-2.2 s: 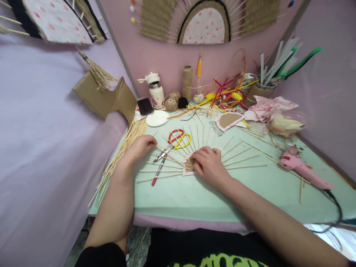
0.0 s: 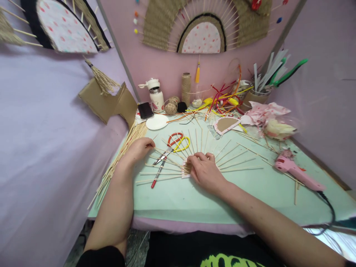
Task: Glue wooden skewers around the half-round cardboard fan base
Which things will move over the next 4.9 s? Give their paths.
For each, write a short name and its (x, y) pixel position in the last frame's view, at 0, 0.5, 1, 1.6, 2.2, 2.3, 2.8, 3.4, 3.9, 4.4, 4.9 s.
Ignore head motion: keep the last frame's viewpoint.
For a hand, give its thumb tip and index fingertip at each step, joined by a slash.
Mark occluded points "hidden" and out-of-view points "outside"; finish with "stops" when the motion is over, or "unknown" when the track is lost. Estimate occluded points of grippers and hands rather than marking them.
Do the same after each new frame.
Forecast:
wooden skewer: (169, 159) (169, 159) (169, 158) (169, 159) (170, 159) (170, 159) (168, 158) (175, 150) (176, 149) (166, 140) (164, 144)
left hand: (151, 148)/(155, 148) (152, 147)/(155, 149) (150, 147)/(155, 149) (150, 148)/(156, 149) (150, 148)/(155, 148) (150, 148)/(155, 148) (150, 145)/(155, 147) (160, 144)/(161, 146) (162, 143)/(161, 142) (149, 133)/(147, 134) (149, 135)/(147, 138)
right hand: (193, 166)/(188, 164) (194, 166)/(187, 165) (194, 167)/(187, 165) (196, 168)/(188, 164) (195, 168)/(188, 165) (195, 168)/(187, 165) (201, 158)/(203, 156) (198, 156)/(198, 152) (205, 150)/(204, 156) (215, 154)/(218, 158) (296, 203)/(302, 218)

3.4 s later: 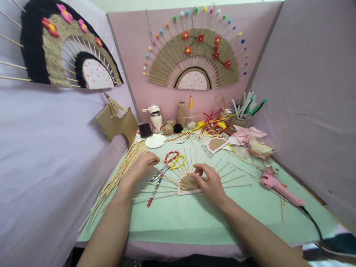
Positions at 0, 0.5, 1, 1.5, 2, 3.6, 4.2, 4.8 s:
pink hot glue gun: (279, 187) (279, 187) (279, 187) (279, 187) (279, 187) (288, 175) (235, 179) (228, 183)
wooden skewer: (172, 168) (174, 166) (165, 157) (163, 162) (164, 172) (165, 172) (167, 173) (168, 172)
left hand: (159, 161)/(159, 163) (161, 160)/(160, 160) (150, 150)/(148, 152) (150, 152)/(147, 155) (154, 156)/(151, 160) (155, 155)/(151, 159) (157, 156)/(153, 160) (159, 158)/(153, 163)
right hand: (193, 172)/(193, 169) (199, 167)/(199, 172) (207, 170)/(210, 174) (274, 212)/(286, 230) (275, 199)/(278, 203) (284, 180)/(278, 183) (237, 183)/(237, 196) (229, 187)/(232, 203)

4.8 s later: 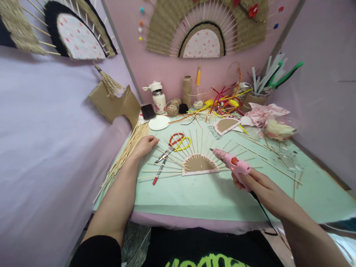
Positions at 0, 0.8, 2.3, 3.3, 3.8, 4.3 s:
pink hot glue gun: (236, 165) (211, 160) (200, 163) (200, 163) (201, 164) (202, 165)
left hand: (161, 139)/(156, 145) (160, 135)/(156, 142) (155, 136)/(152, 142) stops
right hand: (237, 170)/(238, 186) (213, 170)/(219, 182) (203, 170)/(197, 174) stops

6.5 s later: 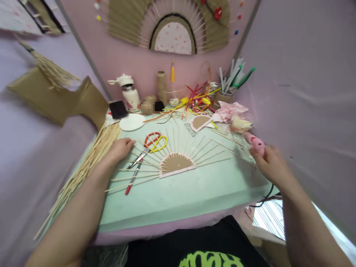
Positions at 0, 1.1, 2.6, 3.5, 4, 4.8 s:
pink hot glue gun: (256, 144) (253, 159) stops
right hand: (251, 149)/(253, 154) (171, 161)/(164, 164) (167, 162)/(162, 166) stops

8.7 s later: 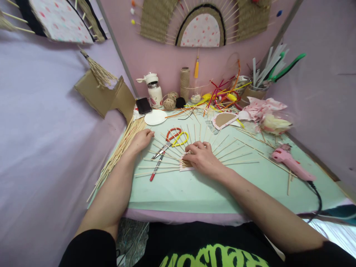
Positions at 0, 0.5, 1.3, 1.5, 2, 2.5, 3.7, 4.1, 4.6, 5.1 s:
pink hot glue gun: (291, 162) (291, 162) (291, 162) (291, 162) (291, 162) (291, 162) (291, 162) (289, 157) (307, 150) (314, 140)
right hand: (189, 158)/(184, 160) (188, 158)/(184, 160) (188, 158)/(184, 161) (188, 158)/(184, 160) (188, 158)/(183, 161) (188, 158)/(184, 160) (253, 141)/(254, 145) (287, 158)/(294, 158) (300, 151)/(304, 158) (291, 147)/(267, 149)

